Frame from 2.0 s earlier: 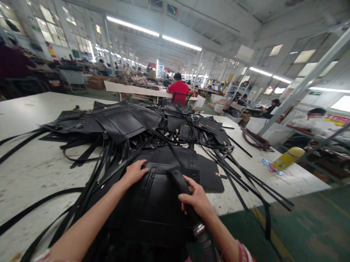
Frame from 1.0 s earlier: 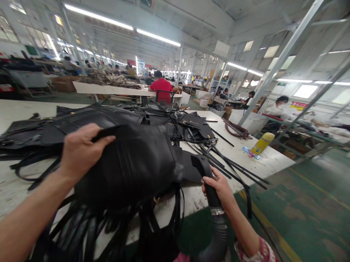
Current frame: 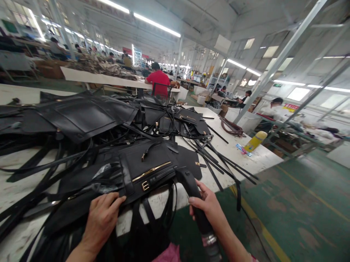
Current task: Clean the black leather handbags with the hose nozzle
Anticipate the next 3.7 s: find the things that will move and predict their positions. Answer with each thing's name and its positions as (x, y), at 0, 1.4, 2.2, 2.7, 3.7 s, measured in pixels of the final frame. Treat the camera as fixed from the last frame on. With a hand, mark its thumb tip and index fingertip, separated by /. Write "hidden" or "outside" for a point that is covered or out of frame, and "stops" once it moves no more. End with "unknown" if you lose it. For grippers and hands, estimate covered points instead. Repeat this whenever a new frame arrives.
black hose nozzle: (194, 195) (178, 167) (173, 154) (130, 165) (141, 221)
black leather handbag: (137, 178) (137, 187) (137, 189) (135, 194) (136, 186)
left hand: (118, 204)/(126, 200) (113, 226)/(116, 224) (110, 227)/(118, 224) (108, 232)/(117, 229) (100, 237)/(99, 232)
right hand: (191, 200)/(192, 180) (176, 162)/(175, 161) (168, 151)/(168, 152) (121, 168)/(122, 165) (133, 230)/(123, 214)

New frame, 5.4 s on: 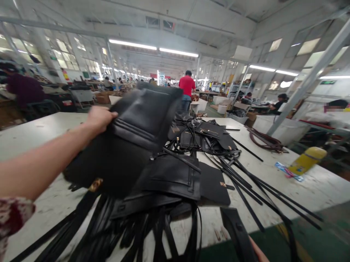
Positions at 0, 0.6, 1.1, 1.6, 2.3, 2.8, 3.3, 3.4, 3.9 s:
black hose nozzle: hidden hidden (219, 244) (175, 246) outside (175, 258) outside (165, 260) (171, 252)
black leather handbag: (131, 138) (123, 135) stops
black leather handbag: (172, 177) (176, 179) (173, 190) stops
left hand: (123, 108)/(121, 119) (157, 191)/(162, 179) (149, 221)/(149, 207) (153, 226)/(150, 212) (152, 228)/(152, 215) (151, 226)/(152, 215) (153, 232)/(154, 215) stops

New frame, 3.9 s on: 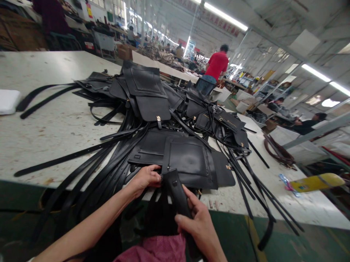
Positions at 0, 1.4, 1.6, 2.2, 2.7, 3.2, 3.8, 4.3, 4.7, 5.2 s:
black hose nozzle: (179, 199) (180, 165) (177, 149) (183, 165) (180, 154) (192, 160) (214, 171) (215, 161) (223, 170) (223, 160)
black leather handbag: (186, 159) (185, 172) (184, 173) (184, 176) (183, 178) (170, 171) (177, 172) (178, 169) (179, 170) (182, 169)
left hand: (162, 181)/(162, 168) (169, 192)/(168, 190) (169, 196)/(169, 193) (169, 176)/(169, 176) (168, 178)/(169, 177) (138, 167)/(136, 161) (187, 181)/(193, 168) (190, 183)/(196, 171) (191, 185)/(196, 172) (190, 188)/(197, 173)
right hand: (180, 220)/(182, 187) (175, 162)/(174, 154) (171, 147)/(171, 144) (178, 164)/(175, 158) (173, 152)/(171, 149) (187, 158)/(192, 142) (212, 164)/(206, 157) (216, 154)/(213, 154) (222, 162)/(217, 158) (221, 154)/(219, 158)

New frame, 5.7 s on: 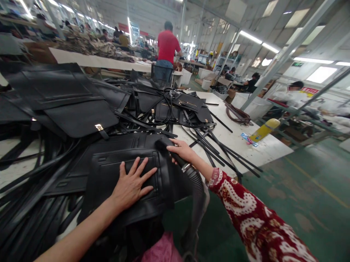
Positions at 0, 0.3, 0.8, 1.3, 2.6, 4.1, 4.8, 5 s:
black hose nozzle: (172, 151) (201, 184) (191, 230) (192, 238) (184, 232) (171, 234) (164, 228) (166, 200)
black leather handbag: (129, 184) (130, 177) (130, 178) (129, 180) (130, 180) (131, 176) (127, 179) (124, 177)
left hand: (151, 184)/(156, 169) (147, 172)/(152, 162) (162, 205)/(167, 197) (158, 211)/(162, 196) (160, 198)/(164, 195) (147, 208)/(150, 210) (145, 209)/(146, 215) (145, 207)/(146, 213)
right hand: (168, 148)/(168, 140) (196, 189)/(195, 165) (192, 253)/(187, 209) (195, 261)/(190, 215) (185, 253)/(182, 208) (173, 254)/(167, 212) (165, 247)/(161, 207) (160, 206)/(163, 180)

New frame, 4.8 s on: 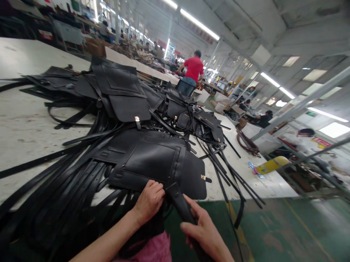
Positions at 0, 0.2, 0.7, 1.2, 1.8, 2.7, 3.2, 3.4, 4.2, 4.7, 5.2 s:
black hose nozzle: (183, 211) (187, 191) (189, 148) (202, 164) (190, 159) (151, 177) (155, 175) (179, 167) (197, 169) (202, 160) (198, 160)
black leather handbag: (155, 164) (153, 162) (152, 162) (154, 170) (157, 180) (152, 186) (157, 184) (152, 184) (168, 180) (175, 171) (175, 173)
right hand: (183, 226)/(182, 195) (183, 193)/(185, 174) (188, 142)/(187, 142) (200, 161)/(199, 154) (186, 157)/(190, 148) (147, 182)/(149, 162) (143, 178)/(150, 156) (175, 165)/(179, 152) (199, 166)/(197, 158) (202, 156)/(200, 150) (199, 157)/(199, 150)

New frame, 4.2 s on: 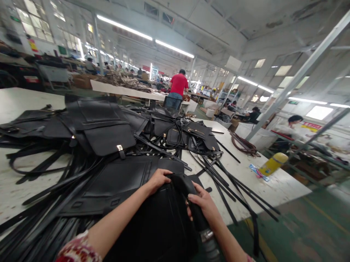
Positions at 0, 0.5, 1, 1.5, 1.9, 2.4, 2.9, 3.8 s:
black hose nozzle: (190, 198) (194, 185) (190, 185) (244, 222) (247, 253) outside outside outside
black leather handbag: (161, 218) (168, 204) (166, 208) (160, 181) (140, 221) (142, 227) (145, 233) outside
left hand: (171, 182)/(176, 176) (171, 181)/(175, 174) (173, 182)/(175, 177) (183, 148)/(181, 147) (186, 224)/(197, 218) (166, 255)/(178, 244) outside/(181, 248) outside/(90, 249)
right hand: (191, 194)/(190, 181) (192, 181)/(191, 172) (190, 182)/(190, 172) (244, 222)/(240, 199) (248, 254)/(244, 223) outside outside outside

